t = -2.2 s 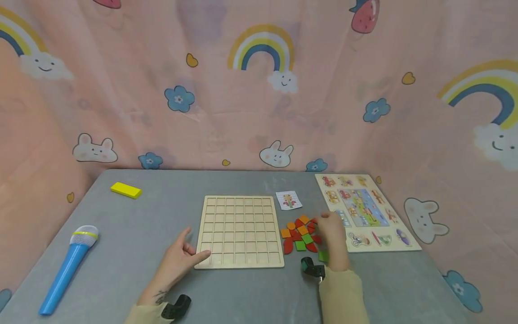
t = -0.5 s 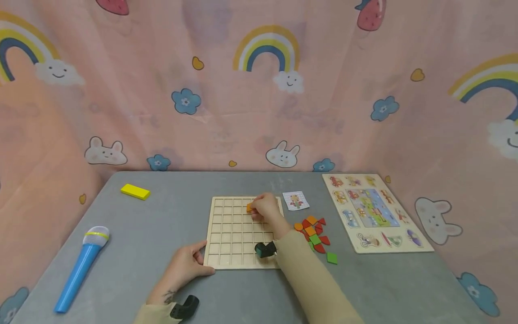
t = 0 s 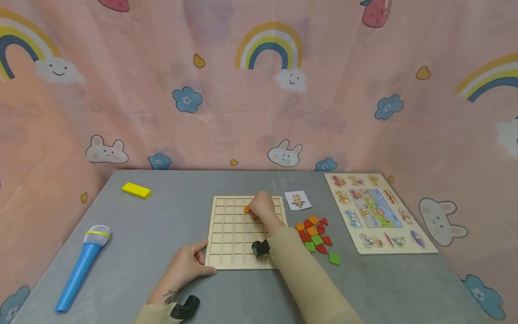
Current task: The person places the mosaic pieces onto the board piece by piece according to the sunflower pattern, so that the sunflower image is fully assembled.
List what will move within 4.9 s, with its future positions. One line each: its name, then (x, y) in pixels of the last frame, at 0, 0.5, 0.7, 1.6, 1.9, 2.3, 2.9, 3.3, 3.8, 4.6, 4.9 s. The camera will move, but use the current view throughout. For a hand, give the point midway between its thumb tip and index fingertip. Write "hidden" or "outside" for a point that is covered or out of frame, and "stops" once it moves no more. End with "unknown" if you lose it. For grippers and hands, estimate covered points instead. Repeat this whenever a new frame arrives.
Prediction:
red triangle tile: (325, 221) hidden hidden (316, 212) (262, 198) (240, 209) stops
red triangle tile: (321, 230) (321, 230) (321, 230) (321, 230) (321, 230) (321, 230) (321, 230) hidden hidden (261, 206) (257, 209)
right hand: (257, 208) (295, 198) (325, 209) (321, 209) (270, 197) (247, 206) (248, 204) (283, 193) (326, 228) (270, 204) (264, 208)

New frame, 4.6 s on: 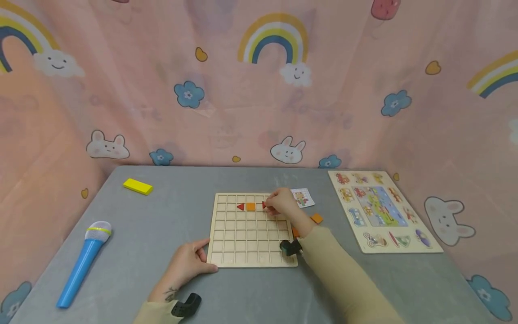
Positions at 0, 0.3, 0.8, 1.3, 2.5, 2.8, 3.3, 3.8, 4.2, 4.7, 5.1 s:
orange round tile: hidden hidden hidden (302, 224) (250, 214) stops
orange square tile: (316, 219) (316, 219) (316, 219) (316, 219) (316, 219) (316, 219) (296, 215) (275, 212) (259, 209) (240, 215) (241, 214)
right hand: (273, 202) (267, 206) (284, 195) (308, 223) (259, 210) (260, 213) (316, 208) (321, 216) (267, 205) (248, 211) (254, 205)

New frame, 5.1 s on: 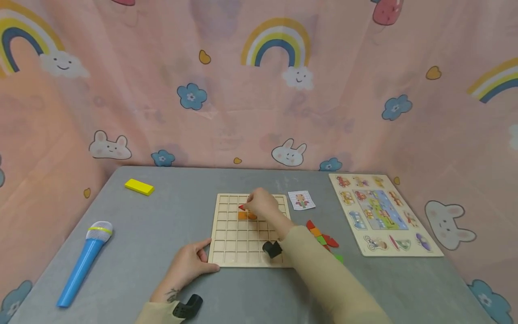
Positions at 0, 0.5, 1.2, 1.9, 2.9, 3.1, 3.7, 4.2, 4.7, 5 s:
orange square tile: (316, 232) (305, 226) (290, 218) (262, 216) stops
orange square tile: (298, 235) (298, 235) (298, 235) hidden (296, 233) (288, 224) (254, 224) stops
right hand: (255, 207) (323, 225) (298, 214) (272, 213) (303, 236) (291, 224) (263, 221) (261, 223) (295, 206) (334, 231)

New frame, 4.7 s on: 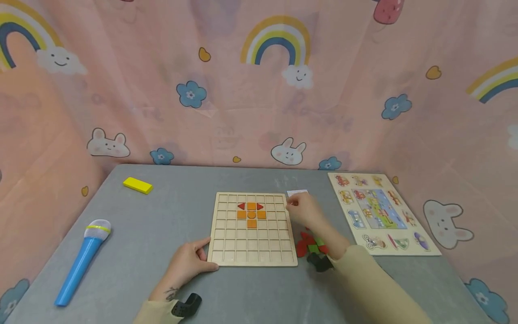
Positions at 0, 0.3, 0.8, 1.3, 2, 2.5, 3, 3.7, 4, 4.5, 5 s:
red triangle tile: (325, 236) (325, 236) (325, 235) (273, 216) (261, 224) stops
red triangle tile: (304, 235) (304, 235) (304, 235) hidden hidden hidden hidden (301, 233) (265, 214) (242, 218) (241, 223)
right hand: (294, 205) (333, 230) (329, 236) (281, 215) (269, 222) (270, 221) (304, 209) (308, 232) (273, 210) (247, 218) (249, 223)

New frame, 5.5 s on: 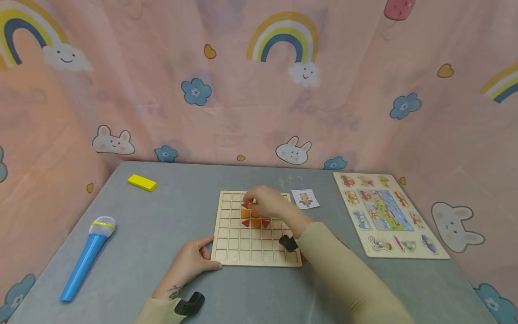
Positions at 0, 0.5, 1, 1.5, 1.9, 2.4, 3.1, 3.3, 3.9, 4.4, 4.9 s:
green square tile: (324, 242) (324, 242) (325, 242) (281, 226) (258, 233) stops
green square tile: (342, 261) (342, 261) (342, 261) (342, 261) (342, 261) (342, 261) (342, 261) (341, 261) (265, 239) (256, 243) (257, 244)
right hand: (254, 204) (319, 213) (335, 242) (289, 221) (266, 229) (270, 224) (346, 262) (347, 265) (273, 234) (266, 240) (321, 231)

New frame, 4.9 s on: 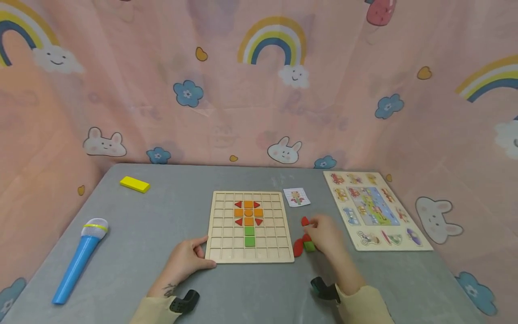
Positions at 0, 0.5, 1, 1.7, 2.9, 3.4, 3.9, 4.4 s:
green square tile: (309, 247) (308, 244) (270, 244) (251, 253) stops
red quarter-circle tile: (304, 221) (304, 221) (304, 221) (304, 221) (305, 221) (280, 221) (261, 232) (261, 231)
right hand: (312, 227) (317, 249) (276, 239) (259, 249) (312, 221) (287, 217) (269, 228) (285, 217)

